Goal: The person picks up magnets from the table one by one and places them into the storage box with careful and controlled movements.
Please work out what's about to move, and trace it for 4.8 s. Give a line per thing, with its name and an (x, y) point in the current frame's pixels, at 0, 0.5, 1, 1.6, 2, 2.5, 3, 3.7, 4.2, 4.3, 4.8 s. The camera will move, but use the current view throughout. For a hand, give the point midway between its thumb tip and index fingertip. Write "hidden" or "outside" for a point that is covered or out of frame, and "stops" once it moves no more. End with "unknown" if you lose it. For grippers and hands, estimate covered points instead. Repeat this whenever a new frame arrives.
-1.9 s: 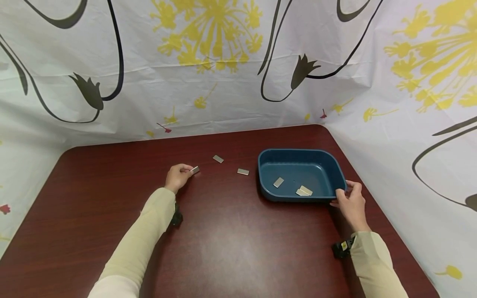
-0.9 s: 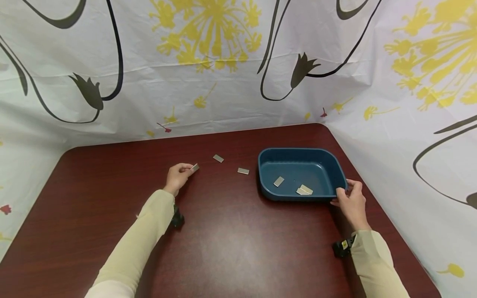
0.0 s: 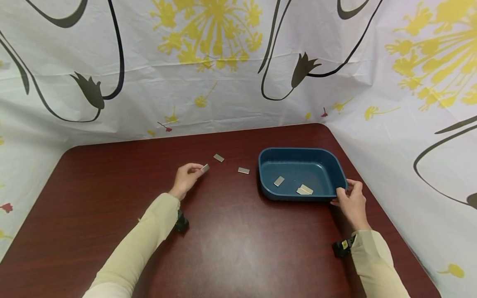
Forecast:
small silver rectangular magnet: (205, 168) (210, 168) (215, 167) (223, 164) (229, 164) (238, 162) (246, 162) (258, 160) (268, 159) (270, 159) (281, 164)
left hand: (208, 169) (213, 170) (218, 168) (226, 165) (232, 164) (241, 163) (249, 162) (261, 161) (270, 159) (272, 160) (284, 165)

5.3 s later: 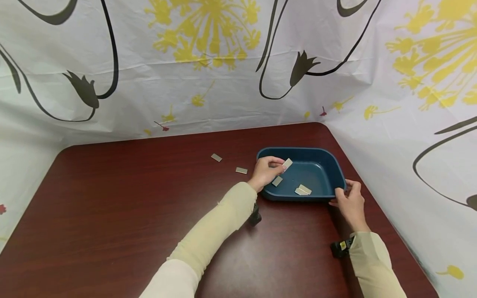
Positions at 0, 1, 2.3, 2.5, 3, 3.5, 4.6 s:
small silver rectangular magnet: (287, 164) (288, 166) (299, 180) stops
left hand: (290, 165) (291, 165) (293, 165) (293, 164) (291, 161) (290, 163) (275, 161)

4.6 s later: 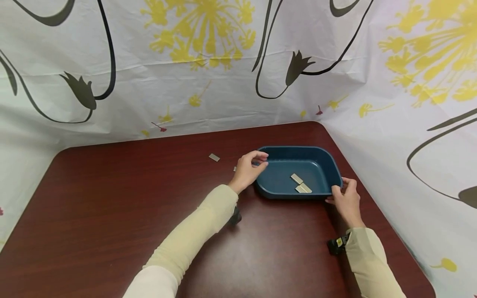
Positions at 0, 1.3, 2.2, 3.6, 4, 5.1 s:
left hand: (272, 159) (243, 160) (241, 165) (242, 169) stops

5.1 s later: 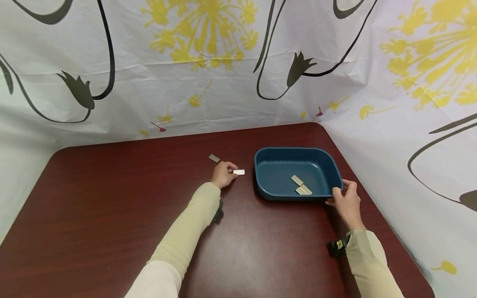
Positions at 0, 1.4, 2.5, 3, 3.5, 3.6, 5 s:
small silver rectangular magnet: (239, 172) (238, 172) (238, 167) (239, 167) (240, 167) (240, 168) (253, 172)
left hand: (243, 172) (241, 171) (241, 169) (242, 168) (243, 169) (243, 170) (256, 173)

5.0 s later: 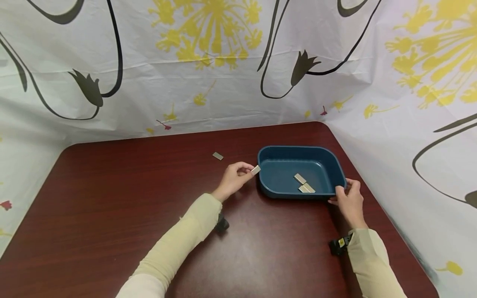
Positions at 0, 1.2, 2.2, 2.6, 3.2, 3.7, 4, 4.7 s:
small silver rectangular magnet: (256, 170) (276, 167) (289, 166) (290, 166) (290, 170) (290, 172) (288, 173) hidden
left hand: (259, 171) (279, 168) (292, 168) (293, 168) (294, 172) (293, 174) (291, 174) (288, 175)

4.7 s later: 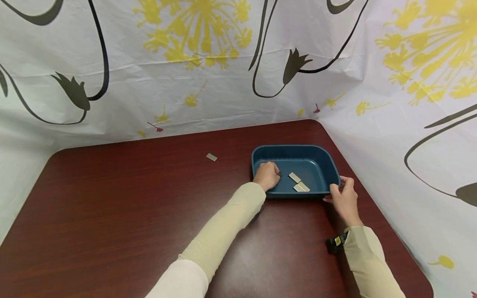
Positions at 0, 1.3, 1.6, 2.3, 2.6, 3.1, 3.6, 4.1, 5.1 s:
left hand: (282, 174) (291, 174) (291, 174) (286, 173) (282, 172) (273, 169) (266, 164) (254, 161) (226, 159)

